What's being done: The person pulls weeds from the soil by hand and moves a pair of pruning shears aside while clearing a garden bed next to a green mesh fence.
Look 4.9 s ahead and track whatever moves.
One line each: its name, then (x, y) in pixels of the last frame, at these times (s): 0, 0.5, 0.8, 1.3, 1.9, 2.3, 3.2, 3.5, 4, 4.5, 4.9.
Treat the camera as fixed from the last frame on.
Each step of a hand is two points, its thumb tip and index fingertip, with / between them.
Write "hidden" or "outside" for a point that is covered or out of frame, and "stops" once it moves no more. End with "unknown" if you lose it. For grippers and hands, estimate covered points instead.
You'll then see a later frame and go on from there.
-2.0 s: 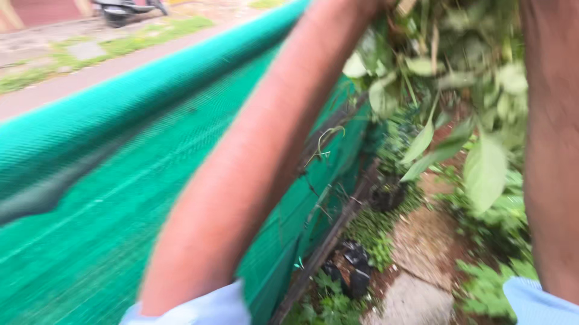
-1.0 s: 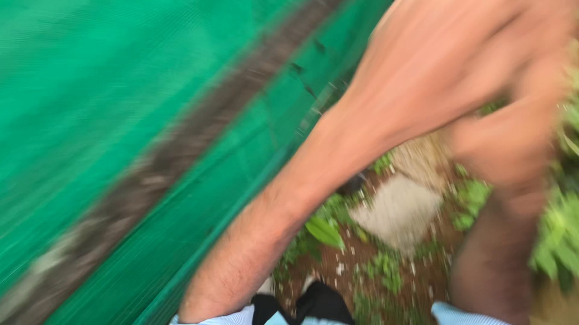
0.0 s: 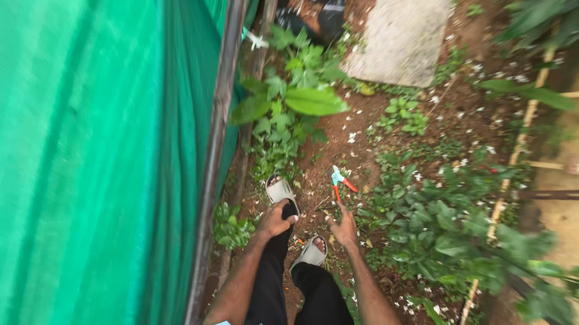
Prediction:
bunch of grassy weeds: (271, 165) (271, 165) (271, 165) (301, 236) (306, 255) (318, 278) (369, 294) stops
left hand: (295, 217)/(286, 198) (317, 240)/(312, 221) (341, 240)/(347, 232) (295, 247)/(296, 246) (307, 259)/(309, 260) (308, 288)/(304, 293) (308, 221)/(309, 219) (317, 243)/(315, 240) (317, 260)/(312, 264) (315, 234)/(308, 222) (278, 283)/(281, 277)
right hand: (327, 216)/(340, 198) (340, 233)/(346, 221) (365, 209)/(363, 204) (336, 263)/(334, 264) (327, 241)/(317, 241) (334, 267)/(325, 264) (361, 245)/(375, 244) (335, 226)/(328, 224) (331, 248)/(326, 246) (365, 269)/(371, 277) (368, 270)/(371, 264)

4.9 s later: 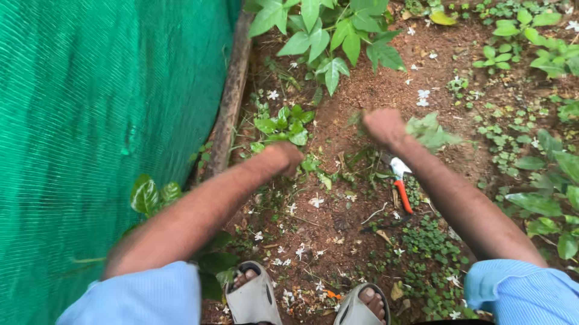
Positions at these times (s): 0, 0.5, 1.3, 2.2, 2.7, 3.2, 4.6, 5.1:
left hand: (291, 173)/(291, 166) (287, 145)/(287, 144) (285, 167)/(285, 159) (287, 171)/(280, 166) (343, 161)/(339, 149) (269, 170)/(262, 167) (252, 172)/(249, 167) (265, 172)/(262, 168)
right hand: (374, 122)/(376, 115) (321, 172)/(320, 174) (336, 164)/(336, 162) (296, 159)/(289, 174) (356, 129)/(353, 129) (289, 179)/(294, 179) (283, 203)/(281, 194) (266, 181)/(257, 177)

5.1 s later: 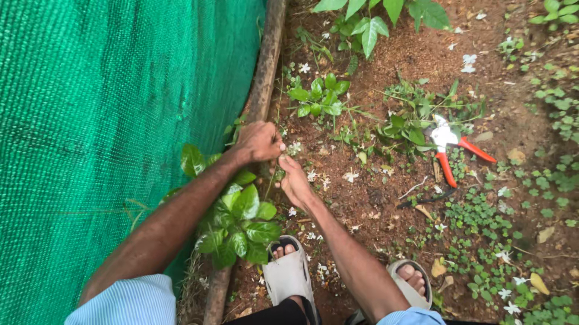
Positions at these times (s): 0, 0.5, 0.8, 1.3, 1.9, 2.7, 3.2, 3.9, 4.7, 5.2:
bunch of grassy weeds: (416, 116) (416, 116) (416, 116) (416, 116) (416, 116) (416, 116) (416, 116) (416, 116) (402, 106) (418, 99)
small glossy-leaved weed: (319, 96) (319, 96) (319, 96) (319, 96) (317, 85) (325, 66) (361, 84) (346, 90) (406, 75) hidden
left hand: (281, 149)/(277, 146) (370, 106)/(357, 100) (368, 63)/(359, 45) (319, 100)/(294, 83) (312, 111)/(305, 111) (298, 96)/(294, 97) (270, 113)/(276, 114) (295, 110)/(292, 107) (397, 102)/(398, 82) (356, 110)/(351, 92)
right hand: (282, 159)/(272, 155) (384, 101)/(376, 109) (485, 76)/(488, 71) (340, 81)/(348, 84) (321, 102)/(327, 107) (324, 94)/(337, 106) (347, 103)/(351, 103) (327, 115)/(329, 117) (399, 92)/(391, 79) (426, 91)/(448, 52)

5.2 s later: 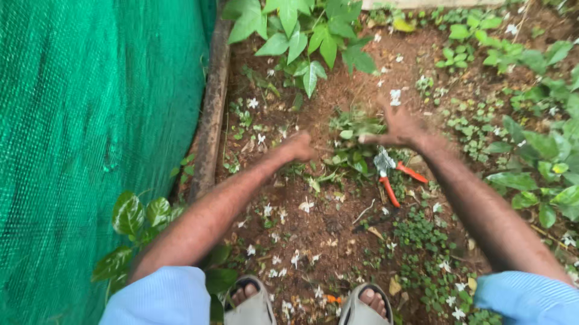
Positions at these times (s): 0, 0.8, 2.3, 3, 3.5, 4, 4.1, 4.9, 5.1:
red-handled pruning shears: (388, 168) (401, 165) (339, 238) stops
left hand: (311, 152)/(304, 134) (273, 159)/(280, 152) (331, 160)/(325, 158) (369, 139)/(378, 118) (404, 187)/(422, 185) (398, 179)/(396, 177) (402, 171)/(404, 173) (381, 185)/(386, 186) (382, 173)/(385, 174)
right hand: (371, 133)/(385, 98) (404, 164)/(414, 159) (354, 231)/(361, 214) (407, 237)/(404, 214) (441, 253)/(433, 243) (416, 227)/(420, 223) (416, 226)/(414, 225) (399, 203)/(406, 200) (396, 202)/(398, 201)

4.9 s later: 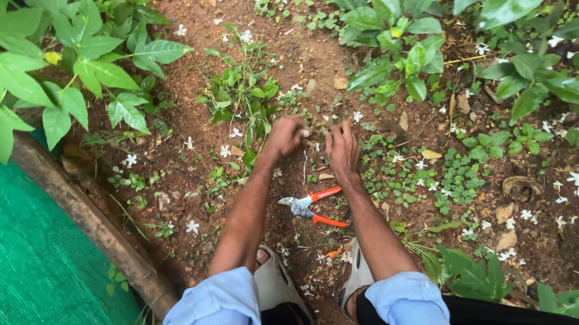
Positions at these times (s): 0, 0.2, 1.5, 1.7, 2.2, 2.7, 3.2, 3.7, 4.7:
handful of small clover weeds: (314, 129) (306, 124) (299, 112) (294, 107) (303, 104) (293, 110) (285, 90) (275, 73) hidden
left hand: (301, 134)/(306, 129) (293, 122)/(296, 120) (295, 114)/(298, 117) (287, 115)/(285, 112) (288, 124)/(290, 119) (288, 116)/(287, 112) (278, 88)/(281, 89) (267, 67)/(272, 67) (351, 165)/(356, 131)
right hand: (327, 135)/(330, 127) (326, 134)/(327, 131) (311, 124)/(313, 122) (301, 123)/(302, 108) (309, 110)/(308, 108) (307, 113)/(300, 105) (289, 100)/(286, 97) (334, 89)/(337, 77) (375, 99)/(378, 90)

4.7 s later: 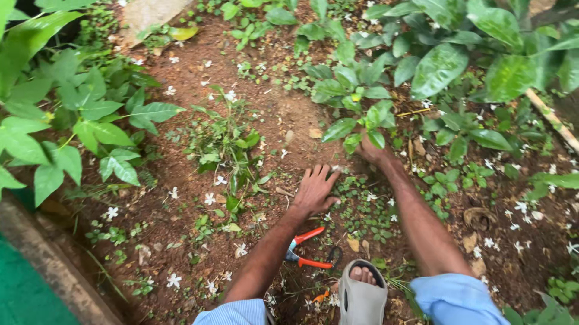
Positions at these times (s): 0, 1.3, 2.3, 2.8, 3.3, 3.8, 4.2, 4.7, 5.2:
bunch of grassy weeds: (223, 144) (223, 144) (223, 144) (223, 144) (223, 144) (223, 144) (219, 140) (210, 117) (192, 85)
left hand: (337, 201)/(339, 170) (325, 163)/(326, 162) (319, 195)/(324, 187) (326, 169)/(329, 170) (322, 187)/(318, 174) (277, 140)/(275, 133) (223, 119)/(214, 95) (217, 158)/(213, 132) (207, 133)/(198, 101)
right hand: (353, 141)/(355, 133) (366, 126)/(371, 118) (344, 196)/(354, 176) (343, 176)/(337, 167) (337, 187)/(330, 175) (295, 141)/(288, 129) (223, 118)/(215, 90) (235, 177)/(223, 142) (181, 147)/(192, 123)

